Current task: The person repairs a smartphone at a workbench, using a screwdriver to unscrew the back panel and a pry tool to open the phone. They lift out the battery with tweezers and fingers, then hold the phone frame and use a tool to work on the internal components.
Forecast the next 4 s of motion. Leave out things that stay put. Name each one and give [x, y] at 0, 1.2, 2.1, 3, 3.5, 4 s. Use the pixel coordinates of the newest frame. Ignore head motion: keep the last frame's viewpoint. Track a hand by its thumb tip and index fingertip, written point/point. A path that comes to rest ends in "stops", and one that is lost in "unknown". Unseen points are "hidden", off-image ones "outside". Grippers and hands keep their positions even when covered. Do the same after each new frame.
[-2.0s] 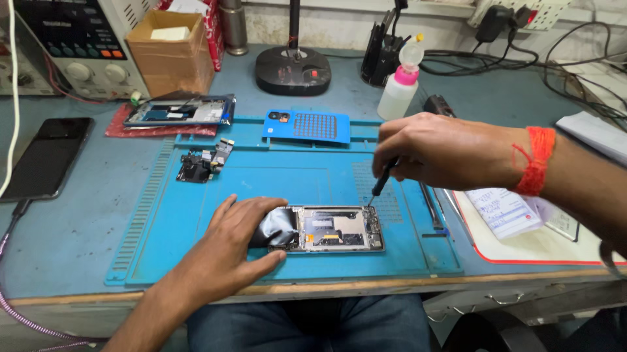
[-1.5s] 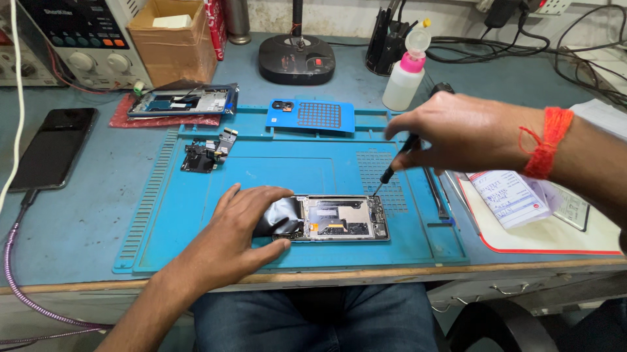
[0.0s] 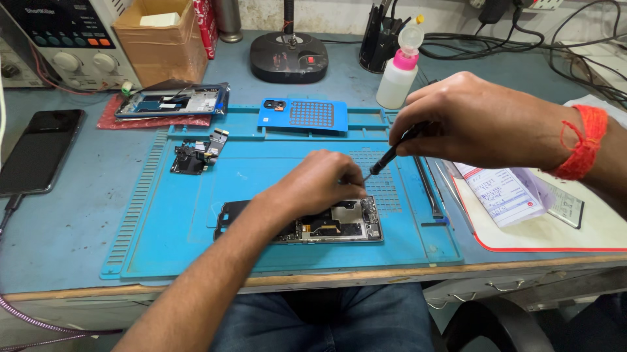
black precision screwdriver: [397, 149] [399, 180] [401, 183] [401, 182] [400, 188] [397, 191]
left hand: [362, 196]/[362, 186] [325, 176]/[323, 168] [319, 170]/[321, 161] [348, 191]/[350, 179] [347, 201]/[355, 190] [349, 204]/[358, 192]
right hand: [403, 152]/[391, 140] [406, 188]/[390, 183] [403, 178]/[423, 183] [408, 188]/[423, 173] [409, 183]/[424, 189] [395, 199]/[373, 202]

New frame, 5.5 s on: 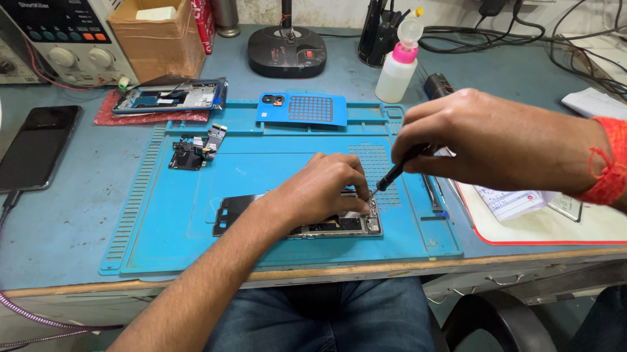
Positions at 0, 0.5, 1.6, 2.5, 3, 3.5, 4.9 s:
black precision screwdriver: [401, 165] [403, 157] [383, 187] stops
opened smartphone with black foil flap: [322, 216] [325, 214] [326, 217] [341, 249] stops
silver metal tweezers: [457, 196] hidden [462, 193] [483, 240] [455, 255] [460, 245] [440, 250]
left hand: [368, 216]/[366, 202] [302, 170]/[303, 165] [330, 248]/[339, 201] [335, 299]/[356, 239] stops
right hand: [408, 174]/[397, 163] [413, 162]/[422, 156] [457, 190]/[470, 192] [455, 243]/[448, 231] [425, 255]/[414, 242] [440, 254]/[442, 242] [430, 255]/[424, 248]

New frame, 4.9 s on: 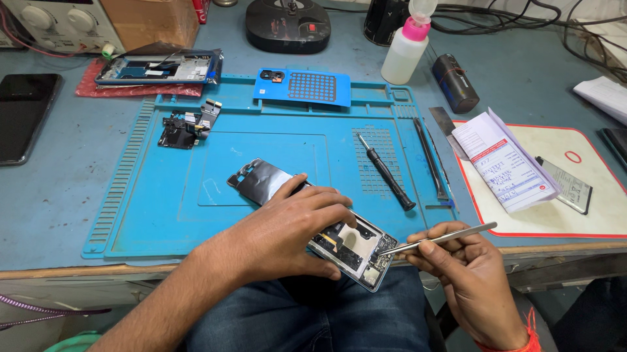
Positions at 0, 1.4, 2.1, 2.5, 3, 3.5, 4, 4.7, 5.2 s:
silver metal tweezers: [439, 239] [440, 241] [440, 242] [440, 243] [443, 259] [438, 263] [455, 278] [508, 214] [431, 151]
left hand: [334, 283]/[354, 222] [334, 282]/[352, 224] [334, 282]/[354, 224] [334, 282]/[354, 222] [333, 283]/[355, 223] [334, 281]/[349, 227] [338, 283]/[376, 243] [339, 283]/[372, 262] [346, 278]/[377, 253]
right hand: [429, 243]/[424, 236] [430, 248]/[429, 238] [431, 247]/[430, 238] [430, 249]/[428, 238] [429, 259]/[428, 251] [423, 263]/[427, 256] [428, 278]/[438, 269] [495, 216]/[491, 205] [430, 159]/[447, 157]

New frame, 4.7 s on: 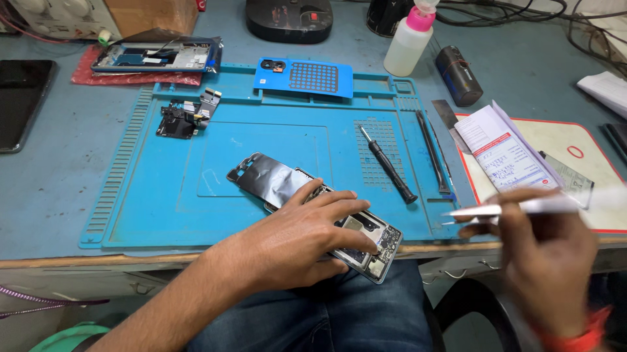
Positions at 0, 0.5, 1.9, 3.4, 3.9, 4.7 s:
black precision screwdriver: [388, 165] [388, 165] [402, 139] [383, 148] [391, 144] [381, 151]
opened smartphone with black foil flap: [342, 231] [335, 228] [318, 195] stops
silver metal tweezers: [509, 208] [432, 146] hidden hidden hidden hidden
left hand: [339, 276]/[372, 255] [346, 271]/[377, 247] [334, 226]/[356, 201] [331, 225]/[351, 203] [336, 227]/[354, 190] [334, 226]/[357, 204]
right hand: [496, 211]/[492, 200] [431, 153]/[448, 152] [394, 153]/[397, 108] [373, 156]/[376, 148] [382, 153]/[382, 131] [380, 160]/[367, 144]

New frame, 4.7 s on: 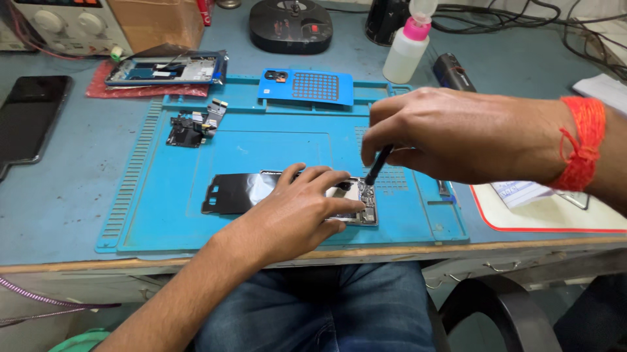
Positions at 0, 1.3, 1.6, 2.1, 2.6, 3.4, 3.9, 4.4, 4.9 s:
black precision screwdriver: [382, 156] [388, 155] [392, 152] [429, 99] [428, 145] [428, 145] [448, 150] [431, 168] [422, 173]
left hand: [338, 230]/[360, 208] [354, 199]/[363, 192] [359, 202]/[364, 192] [303, 142]/[306, 138] [303, 143]/[303, 139] [325, 151]/[320, 136] [241, 122]/[236, 118] [242, 123]/[237, 118] [237, 110]/[250, 110]
right hand: [381, 165]/[368, 150] [399, 165]/[387, 159] [399, 162]/[389, 155] [440, 100]/[430, 83] [440, 147]/[433, 135] [440, 145]/[436, 137] [461, 150]/[456, 140] [441, 178]/[447, 169] [420, 186]/[427, 170]

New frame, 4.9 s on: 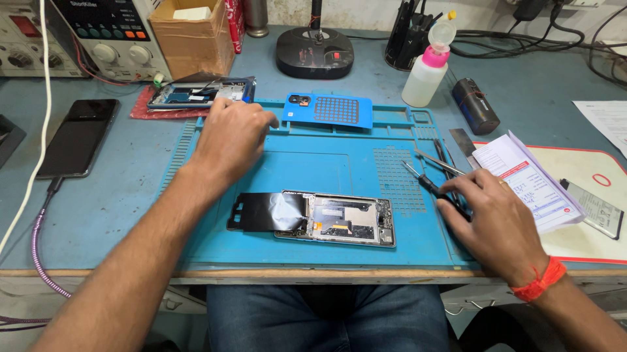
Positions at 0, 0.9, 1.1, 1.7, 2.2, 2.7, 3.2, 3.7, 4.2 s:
black precision screwdriver: [441, 195] [424, 208] stops
opened smartphone with black foil flap: [335, 218] [348, 185] [324, 206] [339, 227] stops
silver metal tweezers: [449, 168] [449, 168] [449, 168] [464, 170] [413, 137] [392, 257] [463, 182] [448, 179] [437, 179]
left hand: [261, 129]/[273, 129] [300, 197]/[287, 176] [304, 177]/[351, 181] [346, 217]/[375, 209] [351, 227]/[369, 211] [352, 218]/[369, 211] [352, 223]/[367, 207] [349, 220]/[365, 204] [348, 219]/[366, 210]
right hand: [439, 207]/[446, 192] [355, 234]/[376, 181] [332, 254]/[352, 201] [457, 169]/[461, 165] [394, 149]/[377, 140] [378, 261]/[362, 244] [490, 156]/[450, 178] [432, 185]/[447, 173] [431, 184]/[440, 174]

